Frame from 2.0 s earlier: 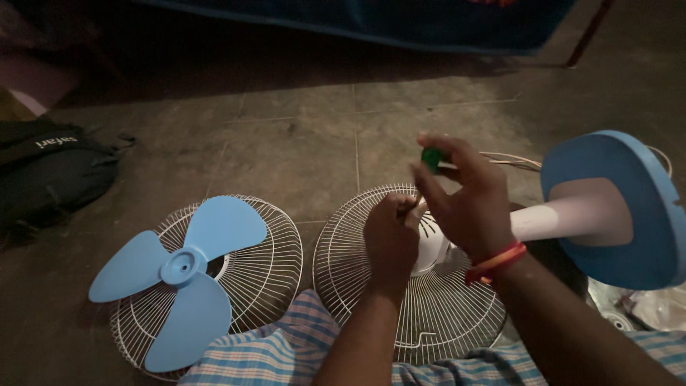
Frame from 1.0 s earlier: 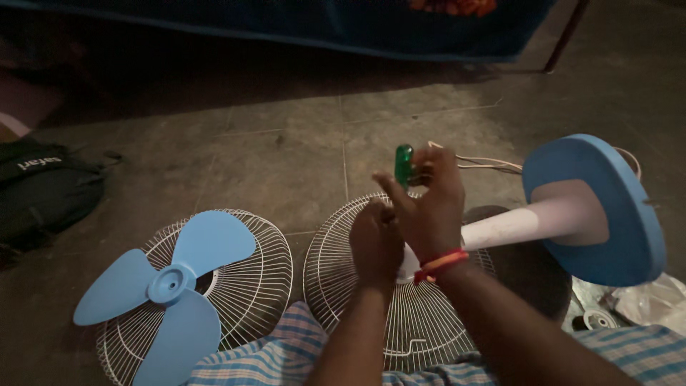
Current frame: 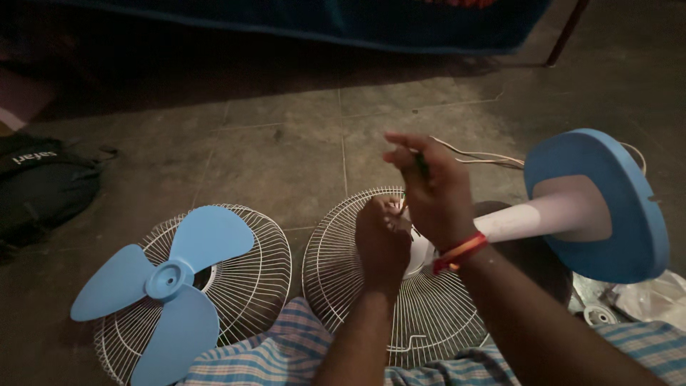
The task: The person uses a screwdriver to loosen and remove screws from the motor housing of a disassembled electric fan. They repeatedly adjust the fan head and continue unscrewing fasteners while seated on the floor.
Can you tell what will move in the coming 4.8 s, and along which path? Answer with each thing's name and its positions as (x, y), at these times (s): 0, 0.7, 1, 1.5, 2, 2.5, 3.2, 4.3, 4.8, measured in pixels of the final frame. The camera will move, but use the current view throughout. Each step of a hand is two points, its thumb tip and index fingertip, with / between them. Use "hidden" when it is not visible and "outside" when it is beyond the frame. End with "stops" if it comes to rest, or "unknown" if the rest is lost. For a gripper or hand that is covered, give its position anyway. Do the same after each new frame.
green-handled screwdriver: (415, 177) (410, 174) (410, 167) (406, 168) (403, 189) (402, 168) (409, 169) (401, 181) (504, 145)
left hand: (399, 210)/(398, 206) (407, 211)/(395, 210) (402, 214)/(402, 208) (398, 209)/(397, 212) (418, 217)/(402, 204) (407, 205)/(401, 207) (400, 207)/(401, 200) (399, 214)/(393, 207) (421, 236)/(405, 206)
right hand: (399, 154)/(395, 139) (397, 157)/(406, 134) (404, 161)/(400, 135) (383, 168)/(409, 130) (389, 136)/(409, 178) (393, 146)/(396, 136) (390, 158)/(398, 137) (398, 153)/(399, 135) (485, 152)/(473, 151)

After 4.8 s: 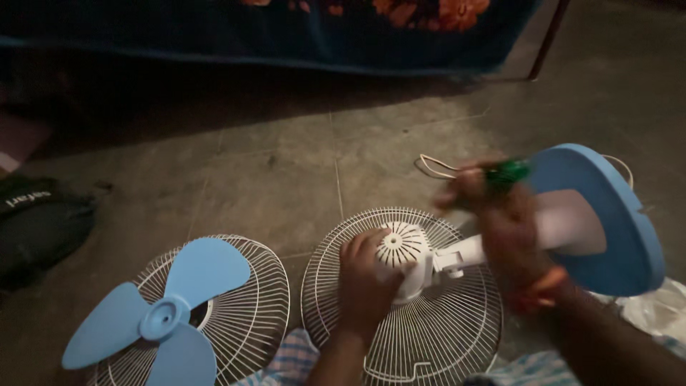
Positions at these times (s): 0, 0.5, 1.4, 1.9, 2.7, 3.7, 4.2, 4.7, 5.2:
green-handled screwdriver: (491, 179) (482, 225) (466, 265) (459, 244) (459, 256) stops
white and blue table fan body with rear grille: (446, 258) (443, 260) (441, 257) (441, 258) (438, 268) (437, 265) (437, 269) stops
left hand: (416, 268)/(398, 239) (417, 270)/(370, 225) (411, 277)/(370, 228) (416, 281)/(371, 224) (401, 288)/(366, 226) (401, 287)/(364, 227) (399, 278)/(360, 224) (392, 295)/(361, 230) (353, 273)/(356, 264)
right hand: (472, 186)/(461, 185) (466, 230)/(459, 219) (456, 271)/(441, 242) (469, 267)/(457, 247) (451, 280)/(452, 264) (450, 282)/(457, 262) (450, 284)/(453, 263) (449, 283)/(455, 263) (451, 283)/(438, 256)

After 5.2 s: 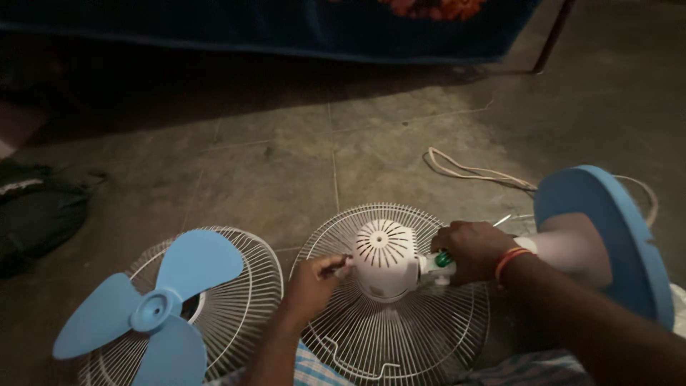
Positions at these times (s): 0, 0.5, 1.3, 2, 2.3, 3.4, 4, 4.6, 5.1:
green-handled screwdriver: (453, 252) (456, 231) (429, 255) (425, 257) (426, 256) (487, 236) (475, 230) (430, 222) (427, 223)
white and blue table fan body with rear grille: (435, 266) (442, 266) (433, 265) (433, 266) (432, 265) (434, 257) (446, 253) (422, 240) (411, 242)
left hand: (350, 267)/(352, 257) (347, 265)/(351, 267) (346, 258)/(348, 262) (341, 253)/(345, 264) (343, 252)/(344, 264) (326, 270)/(279, 301) (289, 261)/(286, 289) (217, 259)/(233, 269) (187, 262)/(222, 255)
right hand: (447, 278)/(435, 250) (415, 265)/(409, 206) (396, 287)/(389, 216) (393, 289)/(386, 216) (398, 287)/(383, 223) (466, 267)/(457, 218) (458, 264)/(453, 229) (450, 262)/(426, 231) (436, 266)/(423, 235)

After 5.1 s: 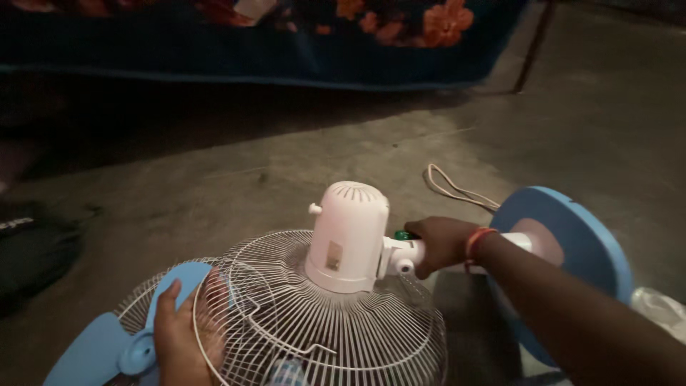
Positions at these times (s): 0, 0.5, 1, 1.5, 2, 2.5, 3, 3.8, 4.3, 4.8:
green-handled screwdriver: (412, 235) (407, 239) (444, 233) (469, 316) (448, 344) (433, 338) (426, 328) (434, 335) (431, 330) (424, 335)
left hand: (174, 287)/(211, 278) (256, 298)/(248, 318) (251, 289)/(220, 302) (397, 296)/(399, 298) (397, 276)/(405, 281) (395, 277)/(403, 280) (393, 273)/(400, 277) (428, 304)/(438, 313) (419, 305)/(436, 310) (426, 316)/(431, 322)
right hand: (423, 277)/(410, 248) (423, 282)/(405, 248) (417, 247)/(430, 230) (500, 320)/(482, 315) (459, 369)/(446, 335) (445, 349)/(437, 348) (431, 335)/(418, 359) (446, 334)/(436, 347) (445, 349)/(433, 361) (441, 348)/(421, 359)

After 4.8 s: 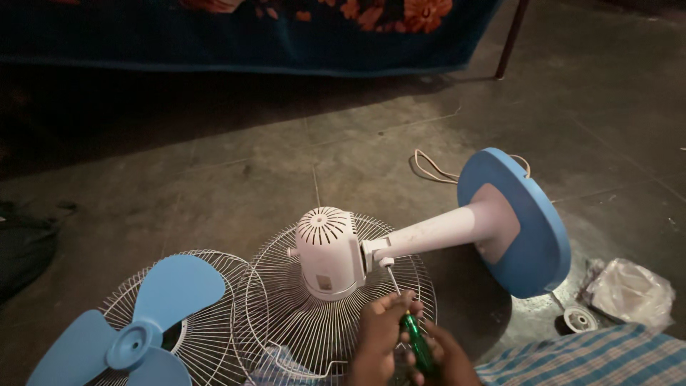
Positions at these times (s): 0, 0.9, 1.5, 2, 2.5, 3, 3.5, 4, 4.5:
left hand: (408, 297)/(413, 303) (411, 293)/(414, 297) (372, 267)/(356, 252) (374, 259)/(372, 251) (375, 256)/(374, 252) (380, 255)/(381, 244) (392, 254)/(377, 238) stops
right hand: (424, 328)/(406, 340) (410, 327)/(409, 338) (419, 311)/(407, 327) (404, 313)/(393, 324) (408, 325)/(419, 318) (404, 325)/(387, 319) (421, 313)/(402, 319) (408, 297)/(403, 321) (405, 295)/(403, 320)

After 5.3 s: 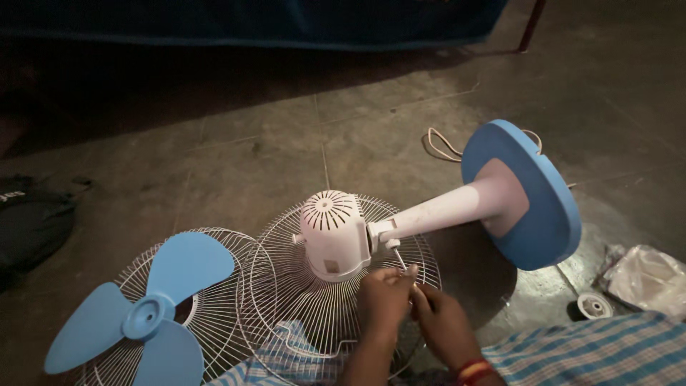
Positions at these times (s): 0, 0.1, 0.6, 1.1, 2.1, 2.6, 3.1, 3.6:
green-handled screwdriver: (414, 284) (411, 293) (414, 295) (420, 299) (412, 296) (418, 294) (413, 289) (415, 286)
left hand: (414, 270)/(403, 277) (411, 275)/(407, 282) (403, 269)/(410, 269) (416, 280)/(418, 287) (411, 282)/(418, 285) (421, 284)/(420, 292) (411, 277)/(422, 283) (411, 265)/(402, 265)
right hand: (415, 294)/(411, 302) (409, 297)/(406, 299) (411, 310)/(415, 312) (435, 298)/(417, 313) (429, 299)/(412, 311) (421, 313)/(430, 303) (427, 295)/(412, 309) (416, 300)/(421, 309)

